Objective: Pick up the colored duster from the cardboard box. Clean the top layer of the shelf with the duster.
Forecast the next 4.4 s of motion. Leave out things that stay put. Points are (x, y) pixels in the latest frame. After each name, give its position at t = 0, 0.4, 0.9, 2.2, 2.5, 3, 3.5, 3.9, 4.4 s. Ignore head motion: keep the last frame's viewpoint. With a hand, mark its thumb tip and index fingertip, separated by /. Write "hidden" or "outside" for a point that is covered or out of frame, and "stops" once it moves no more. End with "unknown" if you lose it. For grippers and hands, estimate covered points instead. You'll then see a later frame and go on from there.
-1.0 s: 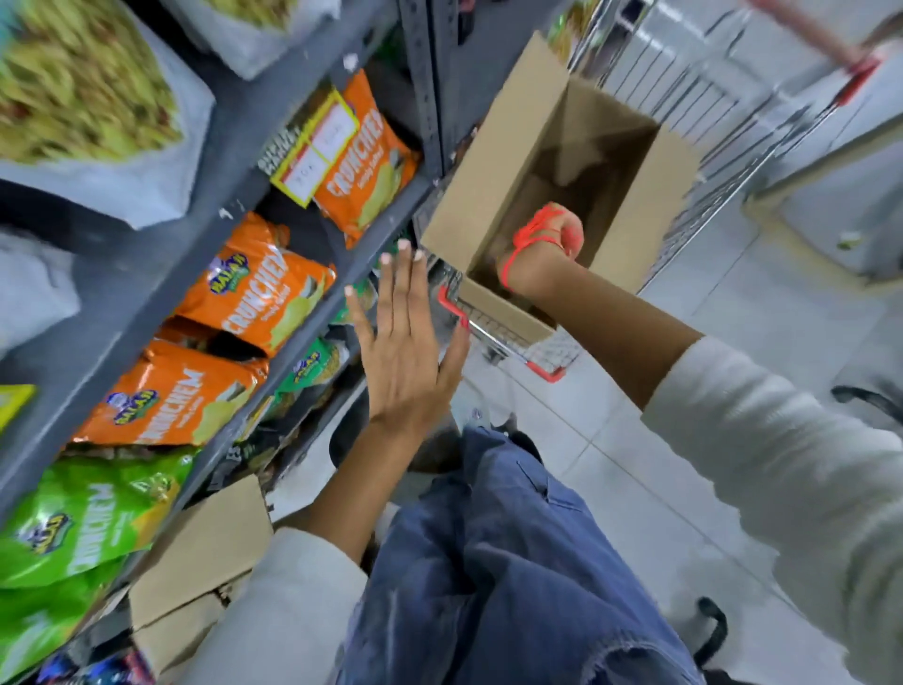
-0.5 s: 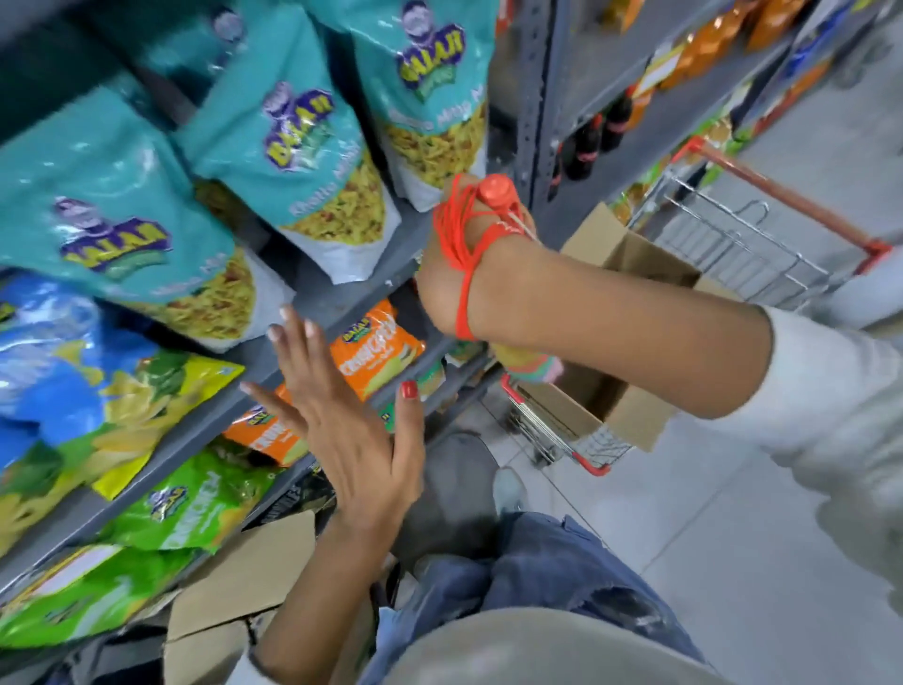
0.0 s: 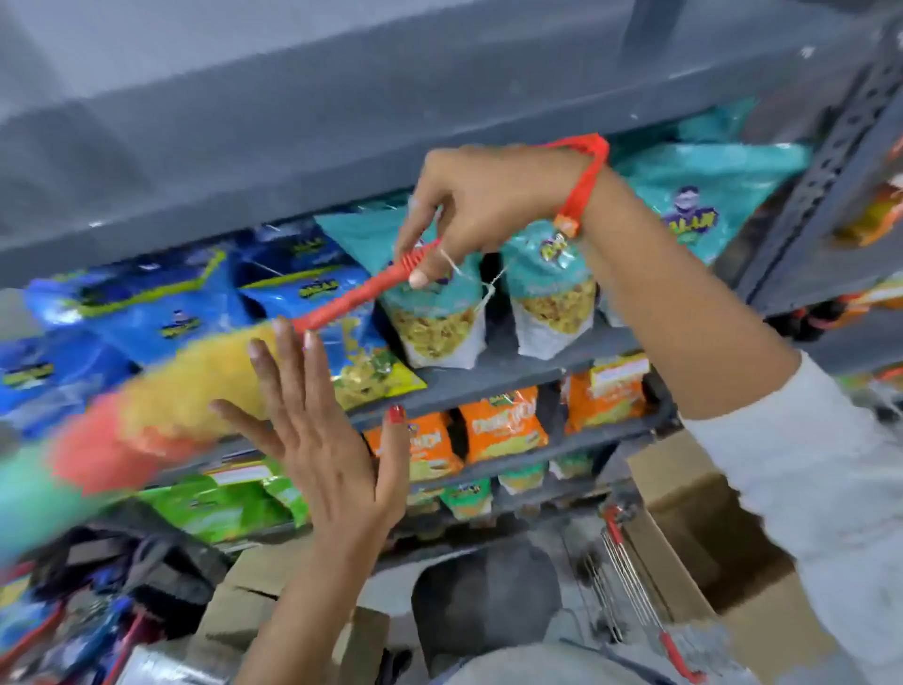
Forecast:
rainbow duster with red handle: (212, 379) outside (72, 177) (237, 21) (215, 4) (282, 77) (291, 18) (354, 50) (588, 3)
left hand: (385, 388)/(308, 324) (278, 240)/(198, 174) (301, 208)/(246, 148) (369, 174)/(350, 141) (378, 174)/(356, 129) (478, 168)/(461, 121) (490, 164)/(472, 113) (536, 161)/(513, 109) (668, 137)/(636, 92)
right hand: (415, 294)/(417, 280) (219, 81)/(233, 105) (267, 95)/(309, 105) outside outside (482, 34)/(507, 56) outside/(528, 8) (549, 39)/(595, 82) (823, 41)/(874, 78)

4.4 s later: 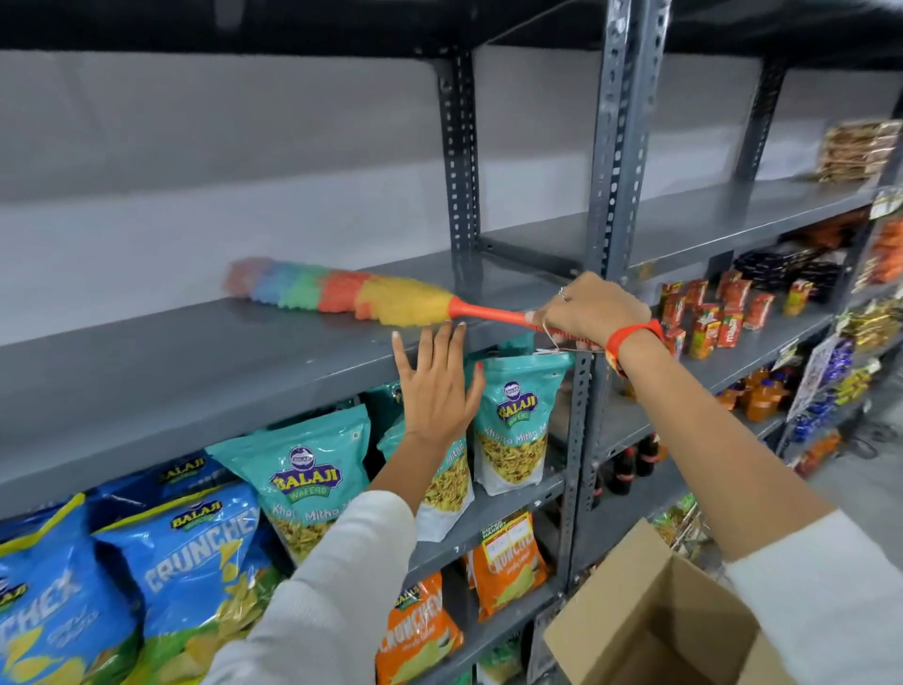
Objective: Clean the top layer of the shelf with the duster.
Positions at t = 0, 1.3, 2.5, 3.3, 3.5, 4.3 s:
rainbow duster with red handle: (406, 301) (528, 278) outside (186, 343) (285, 322) (554, 277)
left hand: (475, 363)/(451, 335) (497, 349)/(473, 324) (13, 511)/outside (225, 411)/(211, 386) (334, 384)/(322, 358) (491, 356)/(467, 332)
right hand: (532, 318)/(560, 335) (649, 290)/(690, 309) (80, 400)/(101, 398) (319, 338)/(339, 334) (404, 326)/(421, 322) (663, 309)/(689, 330)

